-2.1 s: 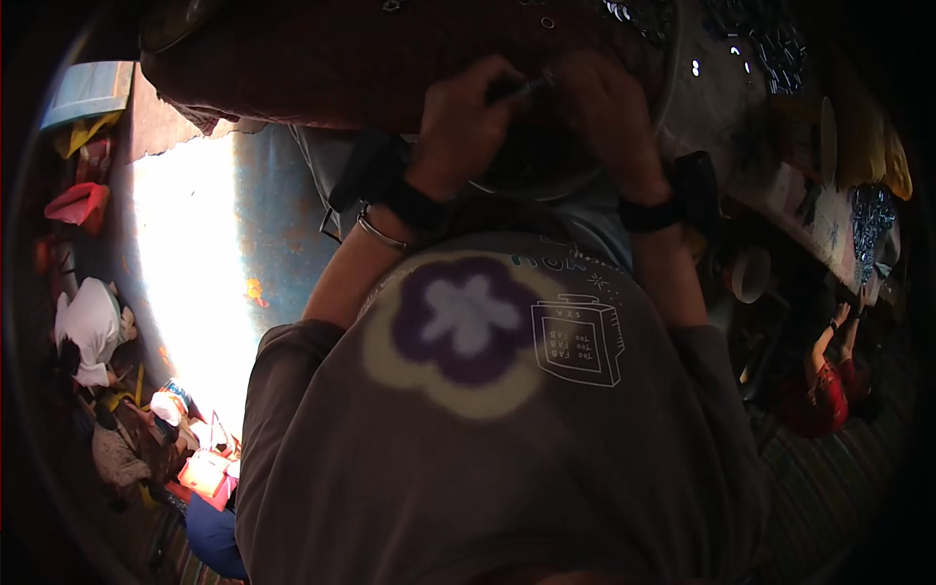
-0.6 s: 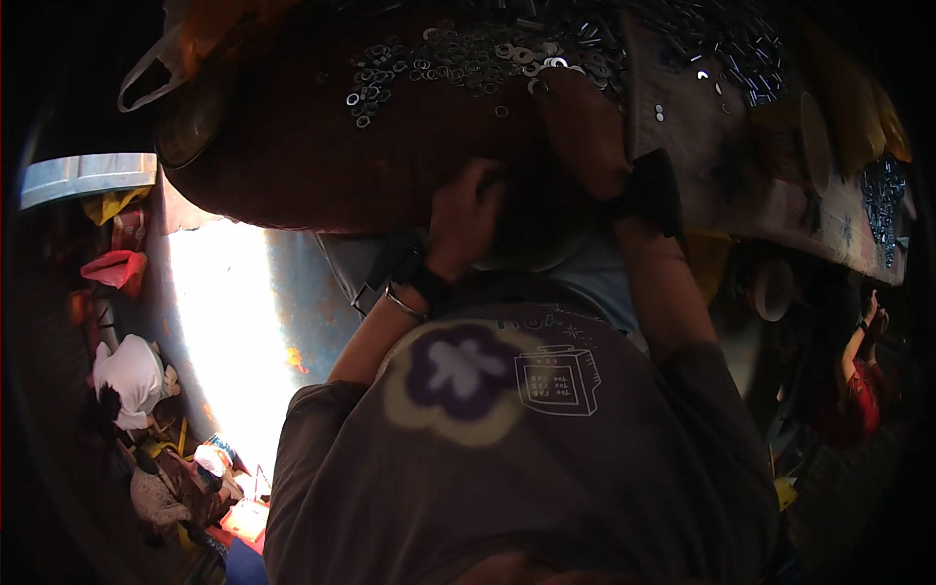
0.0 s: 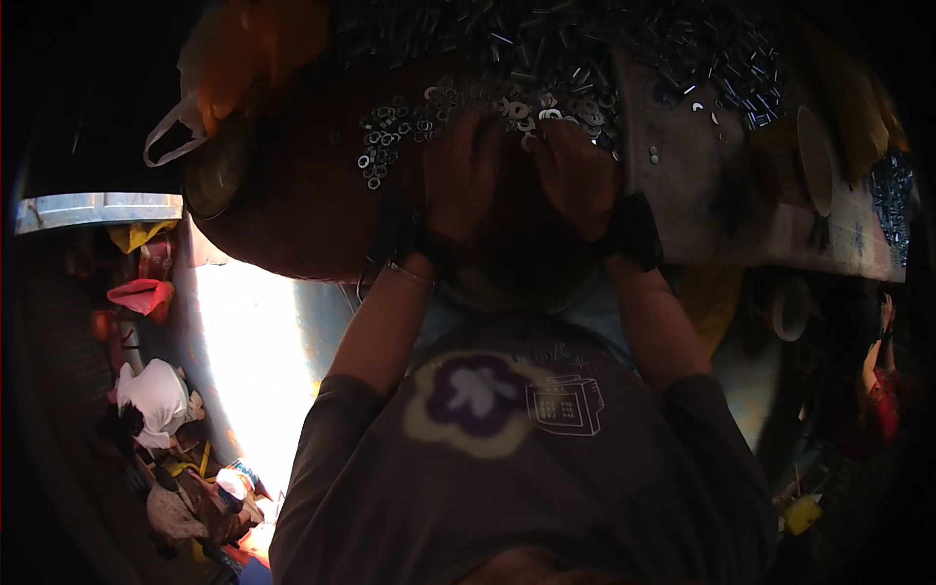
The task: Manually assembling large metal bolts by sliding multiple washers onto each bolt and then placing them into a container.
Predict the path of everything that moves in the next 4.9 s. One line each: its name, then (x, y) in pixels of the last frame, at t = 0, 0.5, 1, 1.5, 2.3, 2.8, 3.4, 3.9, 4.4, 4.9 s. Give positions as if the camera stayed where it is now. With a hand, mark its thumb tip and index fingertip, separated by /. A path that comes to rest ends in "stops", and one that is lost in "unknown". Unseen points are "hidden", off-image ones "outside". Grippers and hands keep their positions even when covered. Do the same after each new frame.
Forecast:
bunch of sleeved metal bolts: hidden hidden hidden hidden (567, 33) (542, 42) (539, 45) (529, 43) (481, 34) (457, 43)
left hand: (499, 132)/(496, 119) (518, 85)/(517, 68) (510, 82)/(501, 58) (525, 74)/(511, 59) (535, 47)/(528, 36) (507, 39)/(510, 35) (520, 42)/(520, 40) (531, 46)/(526, 43) (477, 32)/(484, 27) (467, 35)/(475, 31)
right hand: (537, 145)/(543, 131) (573, 76)/(564, 58) (548, 67)/(539, 59) (561, 75)/(551, 67) (592, 33)/(582, 32) (576, 43)/(567, 32) (547, 59)/(552, 32) (539, 62)/(540, 37) (571, 40)/(565, 22) (572, 37)/(578, 35)

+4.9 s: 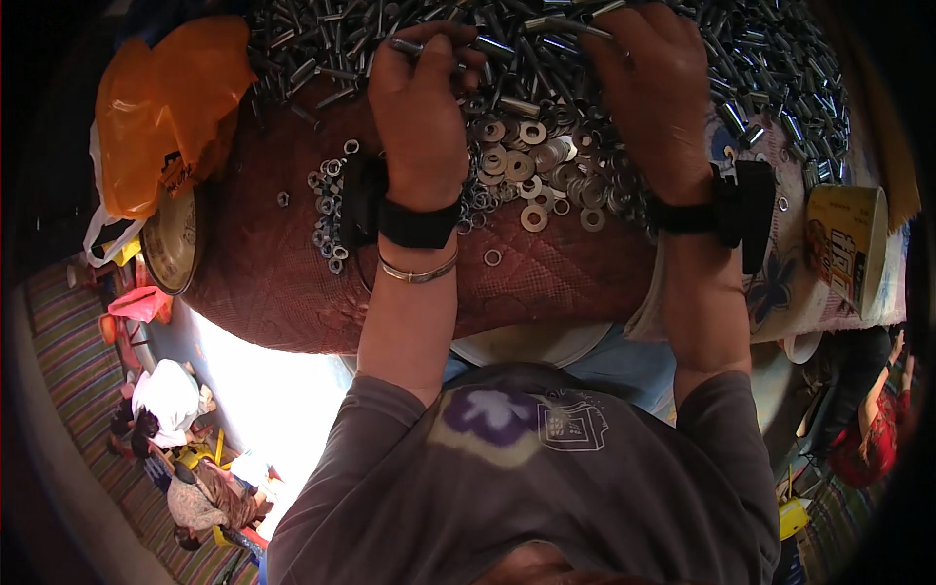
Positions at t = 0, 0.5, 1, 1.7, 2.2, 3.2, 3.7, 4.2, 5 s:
bunch of sleeved metal bolts: (424, 53) (438, 49) (453, 45) (483, 51) (496, 55) (441, 44) (504, 93) (463, 56) (481, 60)
metal bolt: (582, 28) (585, 16) (565, 33) (558, 70) (544, 71) hidden hidden hidden hidden
metal bolt: hidden hidden hidden hidden hidden hidden hidden (605, 68) (567, 71)
metal sleeve: (494, 47) (491, 52) (509, 33) (529, 58) (536, 67) hidden hidden hidden hidden
left hand: (439, 39)/(451, 31) (486, 64)/(480, 33) (495, 47)/(498, 31) (525, 58)/(520, 45) (534, 67)/(531, 54) (478, 40)/(476, 36) (522, 114)/(513, 90) (512, 76)/(503, 58) (529, 73)/(532, 66)
right hand: (606, 42)/(617, 41) (620, 33)/(621, 29) (603, 50)/(592, 30) (558, 87)/(574, 66) (545, 102)/(569, 78) (606, 82)/(613, 54) (606, 94)/(603, 54) (613, 67)/(598, 43) (602, 73)/(581, 61)

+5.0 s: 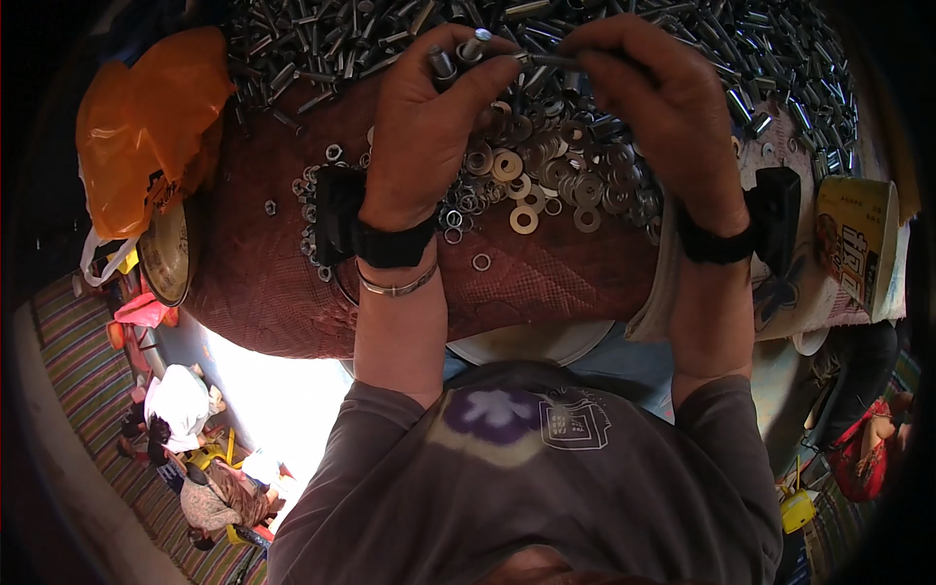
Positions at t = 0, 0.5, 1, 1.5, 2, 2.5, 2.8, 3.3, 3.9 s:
bunch of sleeved metal bolts: (456, 54) (458, 47) (478, 48) (469, 49) (513, 68) (476, 48) (473, 54) (496, 59) (418, 45)
metal bolt: (551, 60) (540, 49) (509, 41) hidden hidden hidden hidden hidden hidden
metal bolt: hidden hidden hidden hidden hidden (613, 30) (606, 24) (591, 32) (548, 44)
metal sleeve: hidden hidden hidden hidden hidden hidden (537, 58) (554, 61) (503, 36)
left hand: (509, 64)/(513, 57) (524, 56)/(522, 48) (535, 61)/(539, 42) (501, 52)/(521, 32) (533, 77)/(520, 59) (533, 69)/(517, 56) (525, 61)/(533, 40) (550, 77)/(547, 51) (480, 35)/(477, 31)
right hand: (591, 60)/(567, 47) (571, 55)/(563, 24) (508, 92)/(510, 5) (603, 30)/outside (617, 53)/(598, 30) (644, 5)/outside (657, 4)/outside (640, 9)/outside (585, 65)/(579, 57)

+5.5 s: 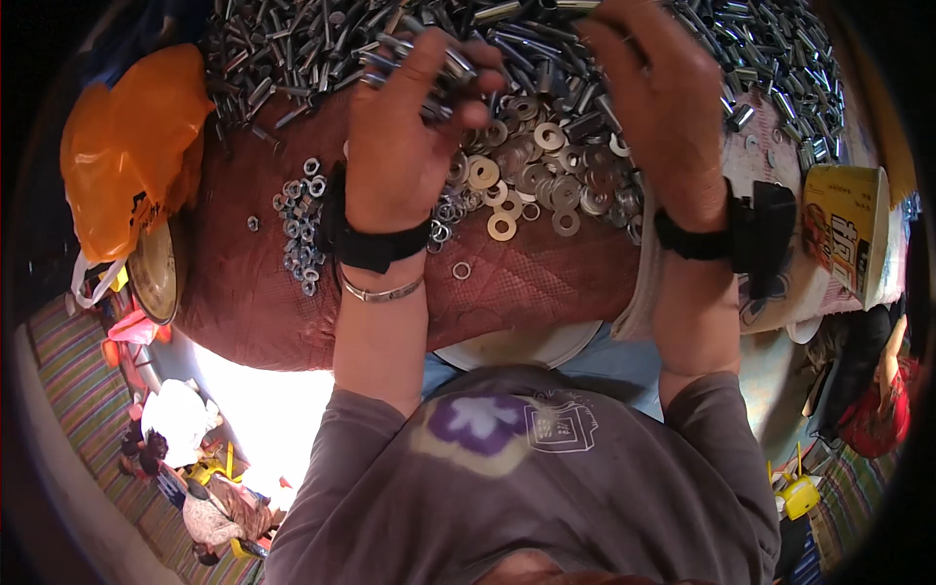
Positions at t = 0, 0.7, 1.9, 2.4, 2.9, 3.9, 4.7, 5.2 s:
bunch of sleeved metal bolts: (417, 63) (504, 81) (424, 54) (431, 59) (414, 54) (417, 54) (424, 294) (467, 329)
metal bolt: hidden hidden hidden (561, 35) (551, 59) (517, 69) hidden hidden
left hand: (434, 43)/(451, 38) (534, 89)/(508, 66) (476, 64)/(475, 39) (481, 71)/(485, 41) (463, 50)/(465, 37) (470, 60)/(477, 49) (438, 280)/(460, 277) (483, 325)/(493, 315)
right hand: (578, 27)/(600, 19) (621, 56)/(611, 30) (644, 67)/(648, 57) (596, 53)/(603, 50) (586, 67)/(575, 54) (546, 94)/(553, 66) (490, 340)/(507, 310) (556, 291)/(571, 271)

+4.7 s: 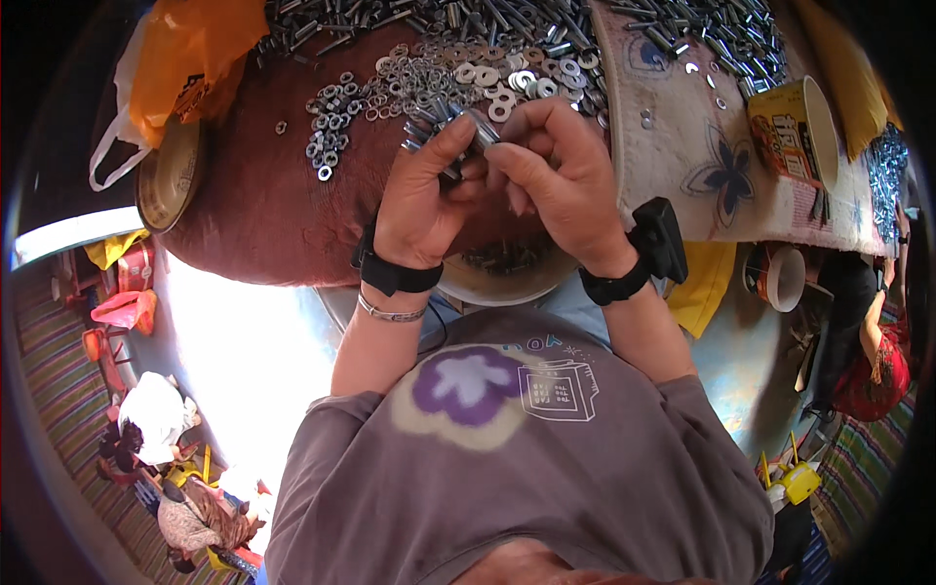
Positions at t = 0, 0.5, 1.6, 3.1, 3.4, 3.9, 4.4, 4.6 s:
bunch of sleeved metal bolts: (443, 129) (471, 192) (447, 200) (435, 204) (435, 203) (433, 205) (426, 210) (421, 213)
flat washer: hidden hidden (528, 103) (446, 193) (457, 192) (454, 190) hidden hidden
small spring washer: hidden hidden hidden hidden hidden (468, 129) (441, 192) hidden
left hand: (454, 121)/(471, 128) (487, 182)/(493, 181) (477, 212)/(462, 197) (460, 216)/(455, 203) (460, 214)/(452, 202) (459, 219)/(449, 204) (453, 223)/(445, 211) (446, 226)/(438, 214)
right hand: (497, 156)/(510, 139) (546, 153)/(557, 141) (536, 123)/(540, 108) (476, 194)/(448, 183) (477, 180)/(460, 171) (472, 141)/(476, 124) (444, 194)/(451, 188) (430, 187)/(442, 180)

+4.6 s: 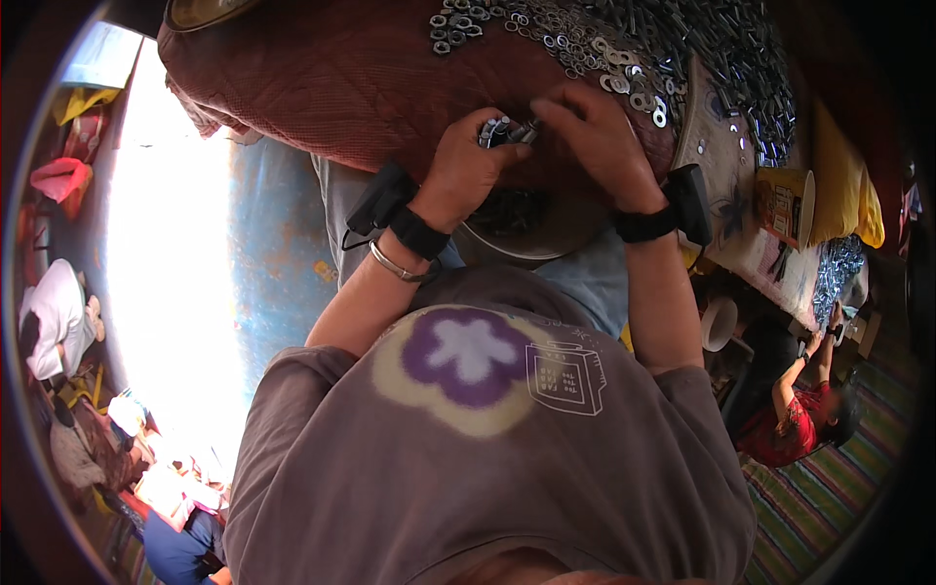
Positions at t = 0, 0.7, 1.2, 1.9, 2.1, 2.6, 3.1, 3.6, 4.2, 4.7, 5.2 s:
bunch of sleeved metal bolts: (506, 132) (478, 128) (500, 146) (510, 155) (520, 156) (515, 156) (506, 161) (515, 156) (509, 151) (503, 142) (500, 140)
hex nut: hidden (520, 72) (530, 135) (534, 146) (553, 147) (545, 146) hidden hidden hidden hidden hidden
flat washer: hidden hidden hidden hidden hidden hidden (617, 83) (610, 93) (543, 146) (523, 145) (520, 141)
left hand: (527, 153)/(522, 140) (500, 145)/(490, 133) (514, 165)/(508, 152) (509, 169)/(510, 154) (522, 175)/(517, 160) (525, 174)/(518, 165) (532, 170)/(526, 167) (535, 167)/(532, 162) (533, 168)/(526, 161) (526, 159)/(518, 149) (523, 154)/(516, 147)
right hand: (538, 111)/(540, 112) (521, 83)/(521, 74) (538, 134)/(544, 131) (539, 143)/(545, 140) (570, 125)/(557, 121) (606, 154)/(579, 127) (620, 92)/(627, 81) (607, 105)/(619, 91) (545, 151)/(550, 135) (575, 73)/(586, 66) (589, 70)/(590, 63)

